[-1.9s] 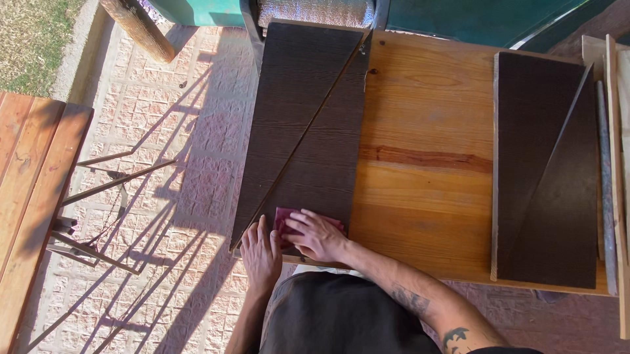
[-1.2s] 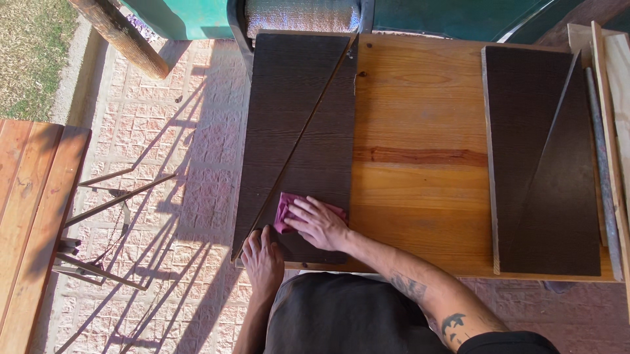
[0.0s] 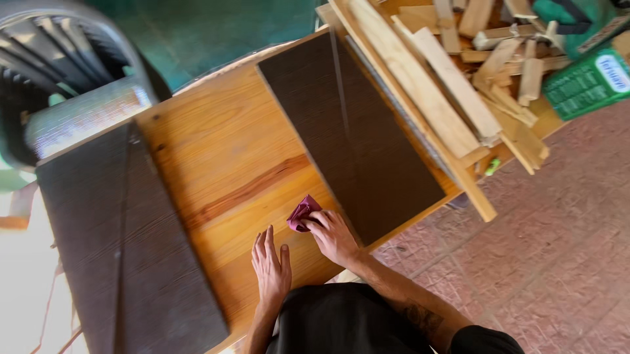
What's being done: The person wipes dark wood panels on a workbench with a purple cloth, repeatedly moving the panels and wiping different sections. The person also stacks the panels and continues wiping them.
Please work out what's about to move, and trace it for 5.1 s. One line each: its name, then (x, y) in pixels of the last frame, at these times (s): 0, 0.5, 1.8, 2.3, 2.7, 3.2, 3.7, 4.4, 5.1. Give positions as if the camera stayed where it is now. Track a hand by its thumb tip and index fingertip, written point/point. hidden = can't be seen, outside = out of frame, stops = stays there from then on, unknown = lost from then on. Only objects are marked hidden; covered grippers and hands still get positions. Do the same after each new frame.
purple cloth: (305, 214) (431, 136) (447, 138) stops
dark triangular wood panel with chipped tip: (162, 275) (162, 275) (162, 275) (162, 275) (164, 286) (178, 277) (187, 275) (189, 270) (241, 230)
left hand: (284, 247)/(270, 227) (384, 188)/(373, 168) (305, 229)/(289, 216) (187, 298)/(167, 287) (167, 297)/(141, 286) (179, 286)/(152, 275) (166, 257)/(146, 262) (139, 244)/(145, 253) (199, 199)/(197, 187)
right hand: (312, 231)/(302, 222) (431, 151)/(429, 143) (352, 192)/(337, 185) (231, 243)/(219, 235) (178, 295)/(163, 266) (193, 282)/(178, 256) (204, 272)/(197, 240) (205, 267)/(203, 237) (258, 211)/(262, 190)

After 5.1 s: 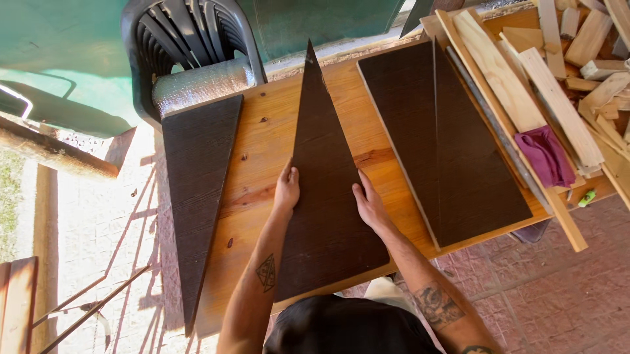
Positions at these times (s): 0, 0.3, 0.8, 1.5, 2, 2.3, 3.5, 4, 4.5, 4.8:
dark triangular wood panel with chipped tip: (325, 202) (357, 206) (373, 202) (372, 203) (372, 202) (375, 200) (374, 199) (381, 200) (373, 195) (373, 195)
left hand: (294, 165)/(292, 156) (329, 171)/(323, 160) (341, 168)/(337, 159) (340, 169)/(338, 160) (343, 171)/(340, 161) (344, 171)/(341, 161) (348, 171)/(341, 172) (392, 186)/(378, 163) (436, 212)/(424, 194) (458, 197)/(452, 175)
right hand: (353, 182)/(357, 167) (389, 183)/(389, 168) (409, 175)/(406, 163) (404, 180)/(402, 179) (409, 179)/(405, 179) (417, 181)/(412, 180) (412, 187)/(407, 181) (414, 187)/(409, 179) (463, 204)/(445, 190) (500, 171)/(501, 159)

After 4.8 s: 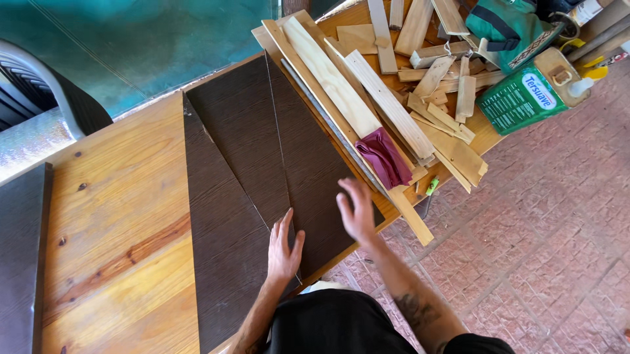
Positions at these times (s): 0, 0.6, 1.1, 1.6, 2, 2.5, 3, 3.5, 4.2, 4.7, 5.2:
purple cloth: (383, 158) (378, 147) (279, 231) (163, 292) (61, 340) (57, 336) outside outside (2, 353) (7, 286) (23, 250)
dark triangular wood panel: (20, 256) (20, 256) (20, 256) (20, 256) (20, 256) (17, 269) (45, 295) (51, 298) (54, 296) (52, 293) (62, 283)
left hand: (302, 232)/(292, 210) (283, 225)/(274, 203) (257, 254)/(242, 234) (139, 326)/(119, 313) outside outside outside outside outside outside (55, 344)/(22, 333)
right hand: (339, 193)/(337, 180) (383, 163)/(385, 144) (296, 248)/(285, 230) (186, 300)/(166, 289) (87, 349)/(68, 335) (80, 346)/(62, 332) outside outside outside (27, 296)/(4, 294) (41, 260)/(23, 258)

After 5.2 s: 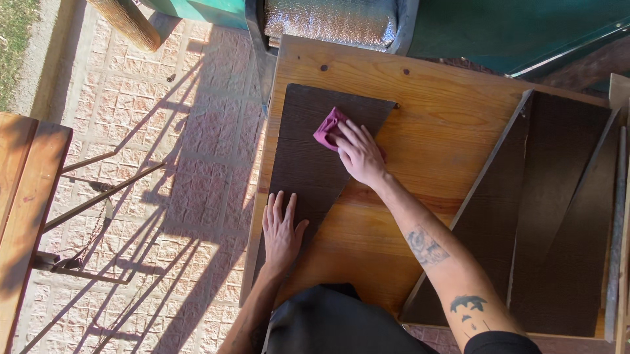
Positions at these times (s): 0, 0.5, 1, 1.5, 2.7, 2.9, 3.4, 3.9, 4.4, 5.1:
purple cloth: (337, 131) (307, 156) (304, 86) (321, 128) (347, 167) (355, 115) (290, 148) (337, 109) (295, 187) (274, 224)
dark triangular wood panel: (311, 165) (309, 171) (310, 170) (309, 169) (310, 170) (311, 172) (310, 173) (314, 173) (313, 175) (307, 180)
left hand: (309, 223)/(295, 195) (312, 224)/(295, 187) (313, 222)/(297, 186) (312, 221)/(296, 187) (312, 222)/(297, 186) (311, 224)/(297, 186) (311, 225)/(295, 188) (309, 225)/(295, 187) (309, 227)/(280, 193) (290, 283)/(276, 257)
right hand: (340, 148)/(330, 136) (308, 174)/(294, 166) (300, 109)/(291, 91) (324, 146)/(311, 139) (354, 181)/(340, 176) (358, 133)/(349, 125) (289, 166)/(273, 158) (336, 128)/(325, 112) (299, 210)/(279, 196) (281, 225)/(259, 217)

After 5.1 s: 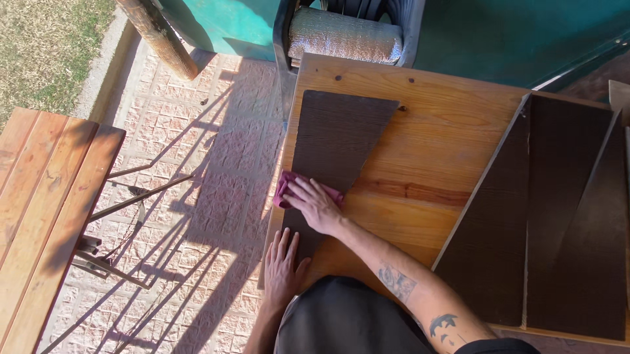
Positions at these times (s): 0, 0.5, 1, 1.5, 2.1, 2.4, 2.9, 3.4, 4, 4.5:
purple cloth: (297, 192) (325, 189) (303, 254) (351, 236) (529, 259) (625, 272) outside outside stops
left hand: (309, 259)/(297, 233) (307, 271)/(291, 242) (305, 268)/(277, 246) (333, 262)/(322, 232) (499, 277)/(502, 244) (575, 294)/(582, 258) (597, 286)/(604, 253) (572, 299)/(570, 268) (449, 270)/(439, 244) (310, 222)/(291, 202)
right hand: (301, 205)/(282, 196) (333, 204)/(316, 193) (306, 265)/(289, 268) (356, 248)/(341, 239) (538, 278)/(538, 261) outside outside (617, 309)/(615, 292) (506, 274)/(495, 259) (349, 237)/(348, 218)

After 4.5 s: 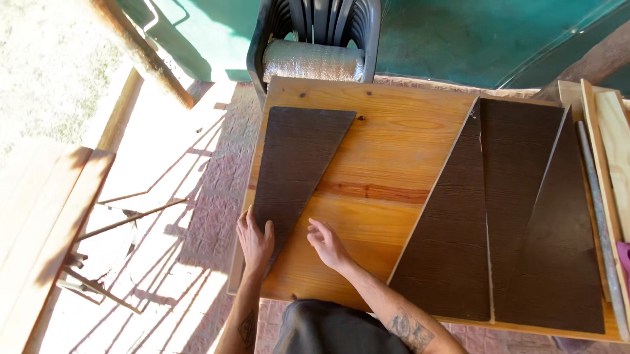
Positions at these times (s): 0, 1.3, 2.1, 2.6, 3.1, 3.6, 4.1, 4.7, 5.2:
dark triangular wood panel: (292, 172) (331, 165) (409, 162) (402, 159) (406, 158) (408, 157) (430, 159) (429, 168) (430, 167)
left hand: (271, 223)/(252, 205) (310, 149)/(307, 159) (382, 150)/(379, 160) (381, 151)/(378, 159) (388, 153)/(377, 164) (388, 155)/(375, 165) (420, 211)/(413, 190) (410, 241)/(405, 217) (403, 287)/(405, 265)
right hand: (308, 236)/(309, 219) (339, 187)/(347, 181) (427, 221)/(428, 209) (456, 225)/(453, 217) (457, 225)/(452, 217) (456, 226)/(453, 218) (458, 233)/(452, 225) (455, 252)/(450, 244) (472, 288)/(465, 278)

